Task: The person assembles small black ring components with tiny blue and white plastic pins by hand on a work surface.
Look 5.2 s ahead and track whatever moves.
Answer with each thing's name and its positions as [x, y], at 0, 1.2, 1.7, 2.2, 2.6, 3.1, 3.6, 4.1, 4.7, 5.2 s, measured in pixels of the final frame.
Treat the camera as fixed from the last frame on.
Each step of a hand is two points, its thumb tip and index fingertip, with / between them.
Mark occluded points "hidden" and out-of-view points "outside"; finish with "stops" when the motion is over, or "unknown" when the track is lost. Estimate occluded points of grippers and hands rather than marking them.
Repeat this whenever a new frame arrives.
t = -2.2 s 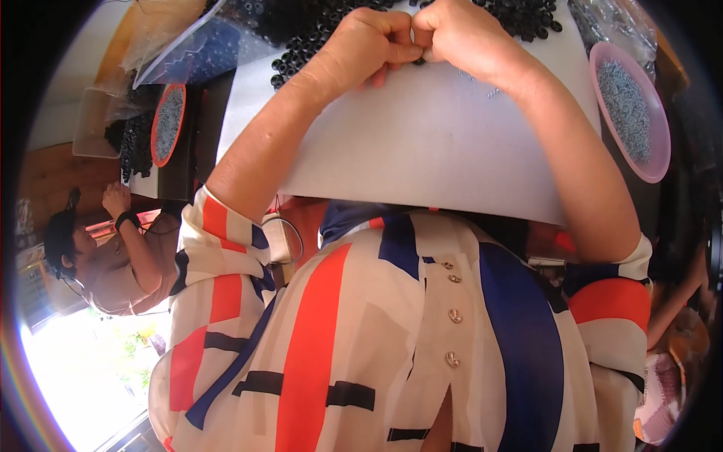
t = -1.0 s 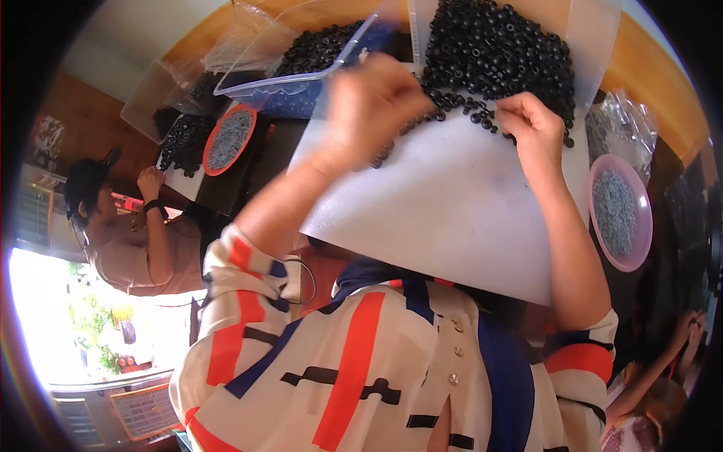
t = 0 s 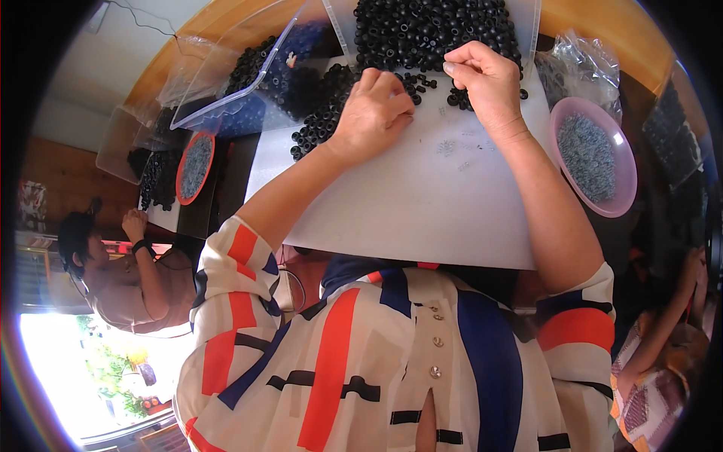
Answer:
black plastic ring: hidden [417, 100] [417, 100] [416, 96] [375, 143] [388, 140] [404, 119] [404, 123] [397, 116] [401, 109]
left hand: [405, 118]/[409, 112] [421, 61]/[425, 71] [413, 64]/[416, 77] [410, 104]/[412, 94] [372, 143]/[368, 134] [384, 147]/[383, 137] [404, 131]/[404, 121] [406, 131]/[406, 124] [401, 120]/[400, 119] [400, 112]/[402, 117]
right hand: [447, 65]/[449, 61] [433, 64]/[423, 56] [431, 64]/[428, 61] [437, 65]/[440, 65] [428, 78]/[430, 77] [395, 128]/[399, 123] [414, 111]/[415, 106] [412, 112]/[411, 110] [409, 119]/[403, 104] [404, 121]/[409, 105]

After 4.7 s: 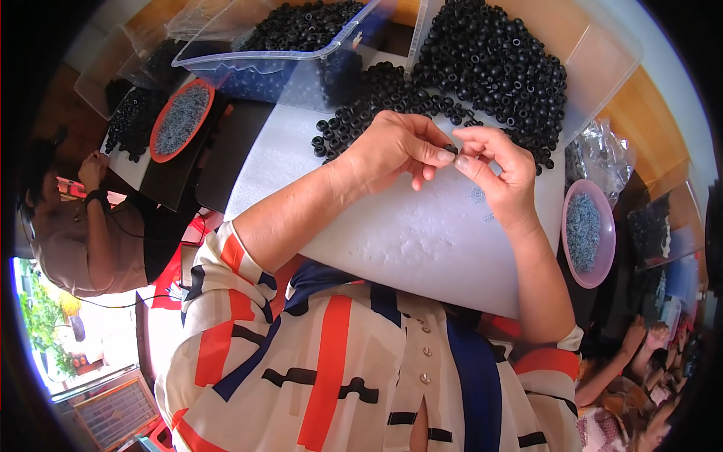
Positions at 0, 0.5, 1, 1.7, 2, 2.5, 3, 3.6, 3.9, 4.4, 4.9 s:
black plastic ring: [450, 150] [458, 146] [437, 106] [437, 104] [435, 100] [430, 97] [442, 86] [449, 88] stops
left hand: [452, 156]/[447, 152] [455, 148]/[451, 152] [437, 108]/[437, 115] [432, 104]/[436, 104] [430, 104]/[435, 101] [425, 96]/[429, 99] [440, 85]/[442, 87] [438, 88]/[445, 96] stops
right hand: [459, 158]/[461, 142] [453, 157]/[469, 147] [481, 134]/[486, 123] [449, 144]/[446, 140] [452, 145]/[451, 142] [462, 150]/[459, 146] [450, 151]/[448, 145] [427, 150]/[430, 149] [424, 151]/[426, 151] [434, 153]/[438, 152] [433, 142]/[430, 137]

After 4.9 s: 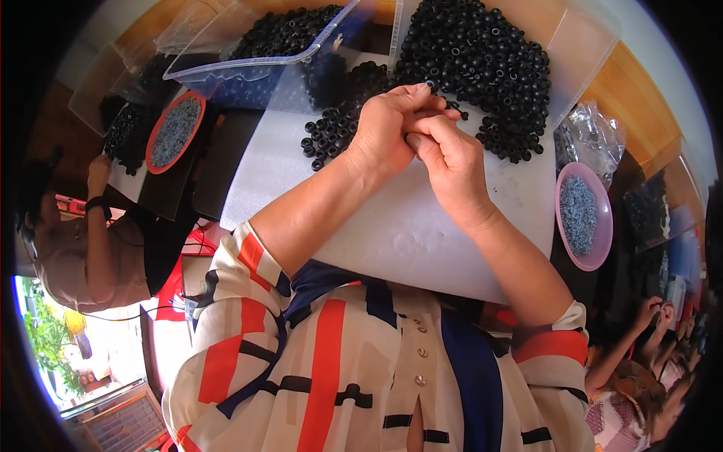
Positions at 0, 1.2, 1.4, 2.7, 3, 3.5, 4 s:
black plastic ring: [430, 86] [435, 91] [439, 96] [459, 118] [460, 115] [462, 121] [465, 123]
left hand: [423, 85]/[431, 94] [426, 90]/[434, 98] [437, 95]/[439, 96] [455, 118]/[455, 117] [455, 118]/[454, 118] [458, 125]/[455, 122] [460, 128]/[458, 125]
right hand: [420, 135]/[417, 130] [418, 142]/[413, 134] [439, 129]/[437, 120] [465, 108]/[464, 109] [469, 114]/[471, 111] [472, 118]/[475, 114] [476, 122]/[479, 121]

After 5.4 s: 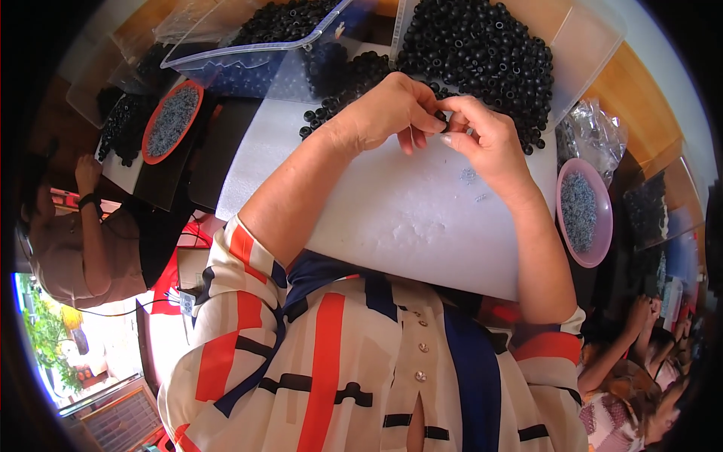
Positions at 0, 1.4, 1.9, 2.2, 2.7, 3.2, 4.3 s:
black plastic ring: [441, 118] [431, 97] [440, 111] [443, 113] [459, 112] [459, 110] [455, 117]
small black plastic insert: hidden [447, 140] [448, 139] [452, 145] [468, 101] [463, 100] [459, 113]
left hand: [442, 126]/[437, 126] [429, 98]/[429, 102] [434, 109]/[436, 112] [438, 111]/[438, 114] [455, 112]/[453, 116] [454, 108]/[453, 112] [452, 118]/[449, 117]
right hand: [450, 136]/[446, 111] [459, 139]/[456, 135] [462, 141]/[456, 141] [465, 144]/[457, 142] [472, 102]/[469, 99] [468, 103]/[462, 97] [464, 117]/[466, 112]

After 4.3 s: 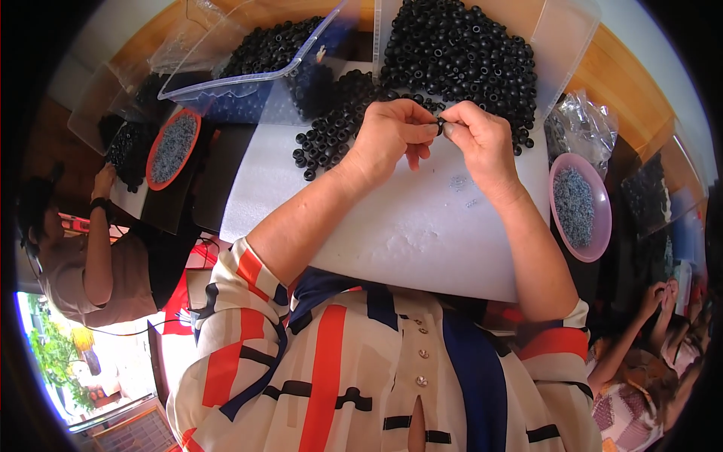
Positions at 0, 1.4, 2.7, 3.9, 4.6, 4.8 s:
left hand: [435, 128]/[433, 127] [437, 127]/[438, 143] [421, 211]/[433, 163] [461, 98]/[457, 106] [459, 112]/[456, 115] [450, 137]/[459, 124]
right hand: [448, 125]/[449, 120] [432, 136]/[446, 133] [482, 94]/[485, 94] [475, 96]/[472, 94] [481, 94]/[480, 97] [493, 89]/[491, 92]

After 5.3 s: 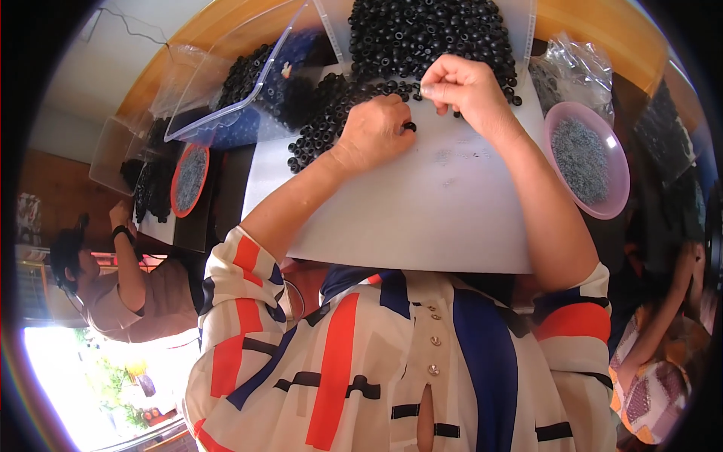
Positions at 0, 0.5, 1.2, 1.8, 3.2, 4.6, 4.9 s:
black plastic ring: [410, 127] [411, 121] [396, 109] [386, 110] [380, 105] [377, 103] [383, 107]
left hand: [406, 133]/[402, 124] [409, 124]/[406, 124] [393, 107]/[401, 114] [389, 107]/[393, 113] [386, 106]/[390, 107] [382, 105]/[384, 107] [391, 110]/[392, 113]
right hand: [424, 88]/[428, 89] [415, 112]/[419, 111] [408, 120]/[412, 105] [441, 93]/[436, 84] [412, 127]/[410, 127] [419, 118]/[415, 120] [420, 115]/[421, 112]

